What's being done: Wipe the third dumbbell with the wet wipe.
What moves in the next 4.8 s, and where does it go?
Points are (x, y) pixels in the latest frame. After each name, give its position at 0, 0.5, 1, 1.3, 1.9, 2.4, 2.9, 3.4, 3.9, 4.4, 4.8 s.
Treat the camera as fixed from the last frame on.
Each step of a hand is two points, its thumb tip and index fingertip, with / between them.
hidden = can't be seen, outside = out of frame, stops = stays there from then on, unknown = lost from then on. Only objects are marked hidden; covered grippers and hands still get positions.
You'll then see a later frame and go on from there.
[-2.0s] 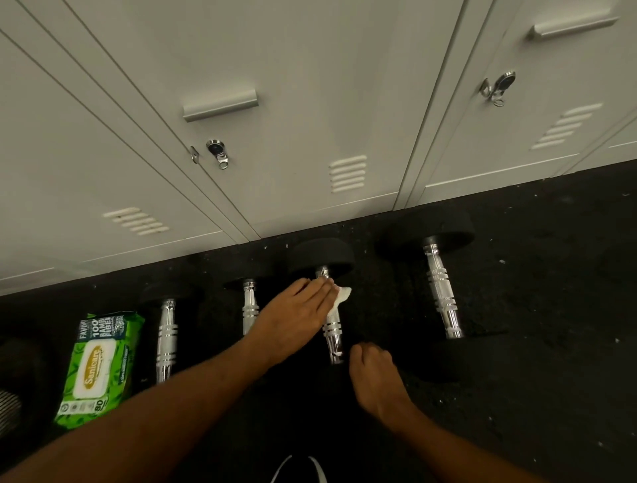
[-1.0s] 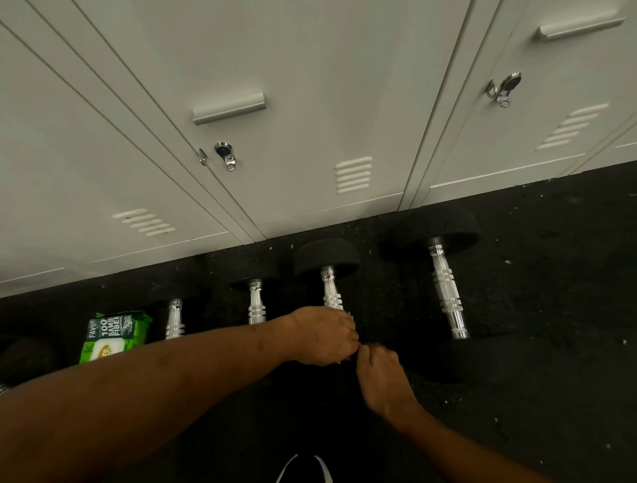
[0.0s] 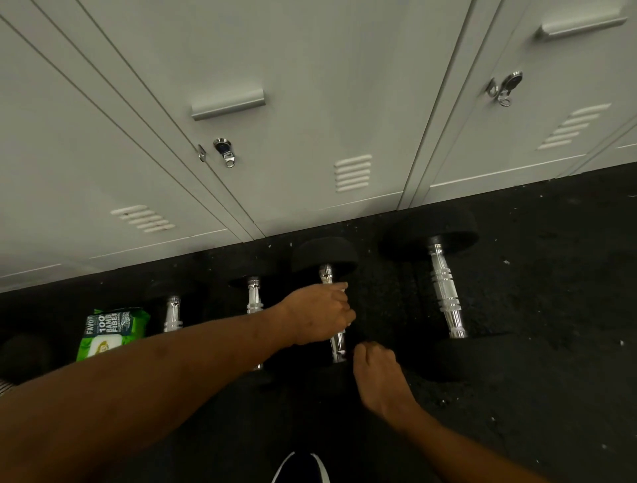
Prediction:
white wet wipe: hidden (349, 341) (333, 326) (324, 317) (307, 300) (326, 290) (334, 344) (332, 289) (331, 328) (328, 308) (319, 291)
left hand: (342, 319)/(344, 315) (343, 330)/(349, 329) (337, 306)/(342, 300) (342, 339)/(345, 338) (292, 297)/(306, 300) (315, 284)/(333, 289) (324, 338)/(336, 352) (316, 286)/(334, 289) (320, 324)/(335, 332) (322, 300)/(331, 307) (317, 284)/(325, 308)
right hand: (367, 399)/(362, 382) (362, 359)/(359, 362) (364, 404)/(360, 385) (356, 360)/(356, 361) (356, 357)/(351, 351) (357, 355)/(353, 352) (349, 357)/(346, 349) (359, 360)/(353, 352) (353, 360)/(351, 353) (361, 353)/(353, 357) (361, 382)/(358, 379)

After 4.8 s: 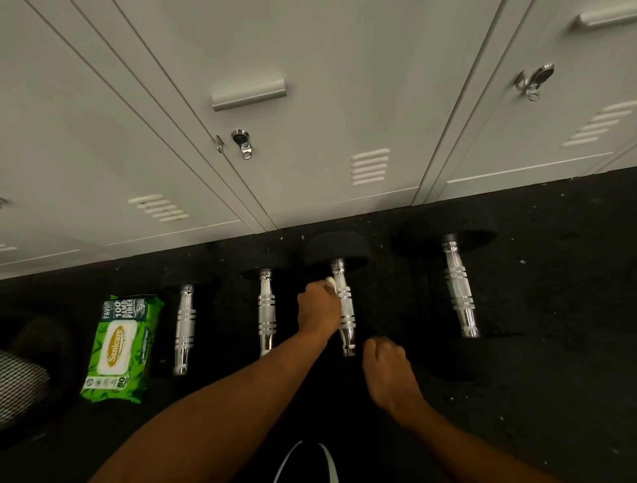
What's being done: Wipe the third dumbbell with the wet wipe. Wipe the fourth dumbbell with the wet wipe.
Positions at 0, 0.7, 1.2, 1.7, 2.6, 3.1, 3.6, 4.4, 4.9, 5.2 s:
white wet wipe: (331, 285) (340, 279) (345, 328) (333, 307) (485, 273) (472, 267) (473, 277) (473, 263) (481, 309) (482, 300)
left hand: (330, 277)/(336, 301) (329, 278)/(346, 279) (336, 324)/(351, 334) (323, 299)/(326, 316) (463, 275)/(504, 256) (444, 273)/(484, 257) (444, 289)/(487, 274) (446, 268)/(487, 257) (453, 329)/(486, 320) (444, 304)/(483, 298)
right hand: (370, 375)/(368, 372) (368, 361)/(364, 356) (366, 349)/(361, 345) (369, 311)/(366, 313) (494, 310)/(491, 309) (503, 314)/(482, 326) (502, 312)/(487, 336) (502, 314)/(489, 342) stops

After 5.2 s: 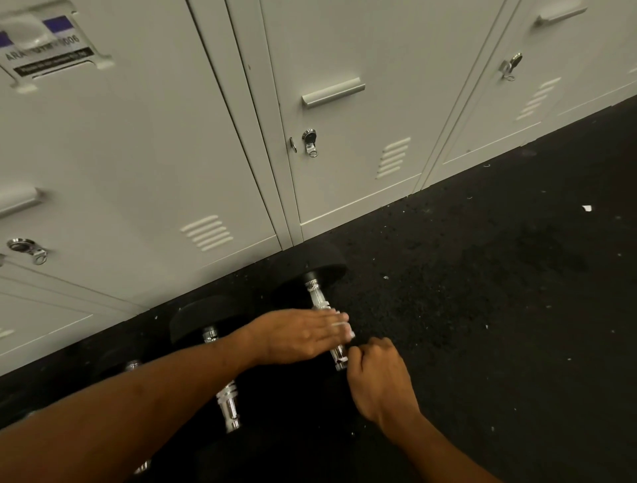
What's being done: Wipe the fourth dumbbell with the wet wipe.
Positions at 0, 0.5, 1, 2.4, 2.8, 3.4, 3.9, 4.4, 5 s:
white wet wipe: (346, 329) (332, 295) (350, 340) (338, 323) (322, 313) (313, 306) (306, 290) (327, 347) (313, 296)
left hand: (316, 343)/(346, 327) (312, 315)/(338, 289) (323, 365)/(350, 346) (309, 329)/(339, 315) (297, 337)/(319, 311) (312, 297)/(309, 303) (307, 283)/(316, 297) (320, 332)/(328, 353) (306, 292)/(319, 296)

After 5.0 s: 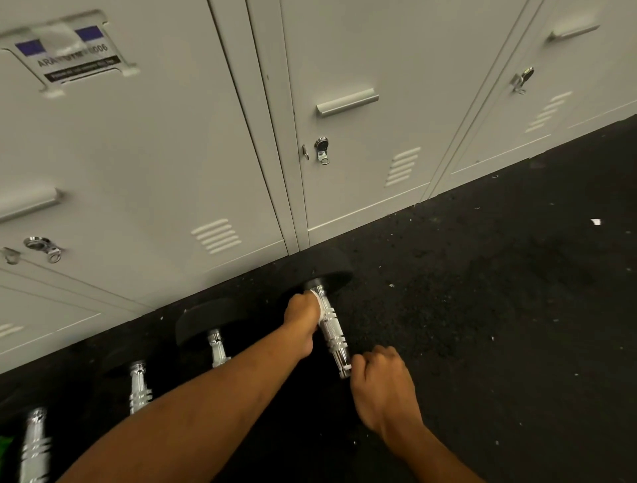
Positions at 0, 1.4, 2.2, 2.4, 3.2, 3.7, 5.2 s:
white wet wipe: (318, 302) (315, 300) (330, 355) (319, 323) (324, 349) (347, 309) hidden
left hand: (312, 298)/(324, 302) (310, 295)/(322, 301) (326, 346)/(337, 352) (315, 315)/(328, 315) (323, 339)/(333, 350) (325, 325)/(351, 291) (334, 317)/(333, 309)

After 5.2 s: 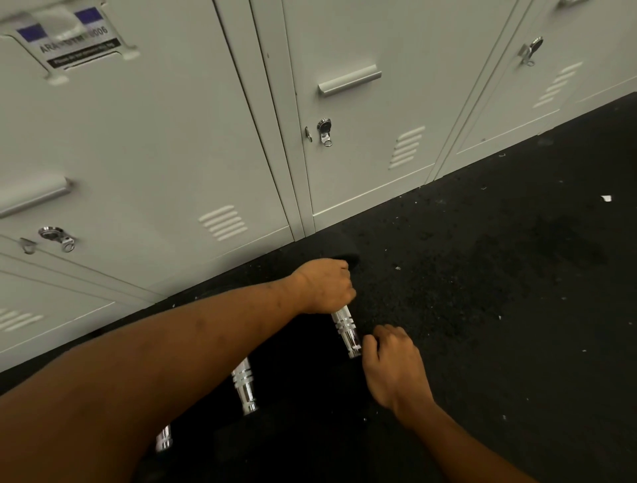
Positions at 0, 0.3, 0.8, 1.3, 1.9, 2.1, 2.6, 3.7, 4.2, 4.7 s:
white wet wipe: hidden hidden hidden hidden hidden hidden hidden (355, 341) (317, 313) (329, 287)
left hand: (342, 301)/(341, 293) (344, 312)/(348, 304) (360, 346)/(361, 343) (343, 303)/(343, 295) (357, 331)/(357, 328) (360, 344)/(357, 342) (344, 304)/(342, 298) (347, 344)/(371, 328) (307, 315)/(319, 309) (317, 284)/(334, 286)

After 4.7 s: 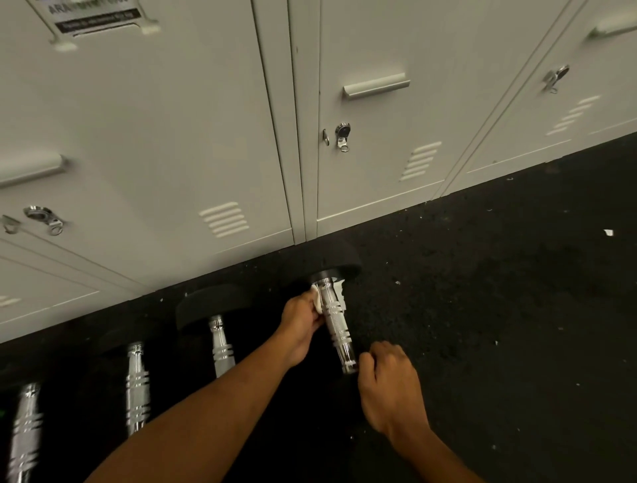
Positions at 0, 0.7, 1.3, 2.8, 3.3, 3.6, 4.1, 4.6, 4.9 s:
white wet wipe: (327, 296) (341, 349) (328, 297) (323, 315) (334, 350) (337, 316) (334, 315) (330, 359) (305, 320)
left hand: (315, 291)/(333, 295) (326, 347)/(345, 355) (314, 296)/(331, 298) (318, 311)/(329, 324) (330, 346)/(339, 355) (319, 312)/(335, 315) (322, 320)/(340, 319) (330, 351)/(337, 371) (300, 323)/(306, 332)
right hand: (363, 349)/(361, 368) (365, 351)/(361, 369) (363, 349)/(361, 369) (364, 350)/(364, 371) (365, 350)/(366, 372) (364, 349)/(363, 372) (363, 350)/(361, 372) (365, 350)/(364, 371) (351, 337)/(352, 337)

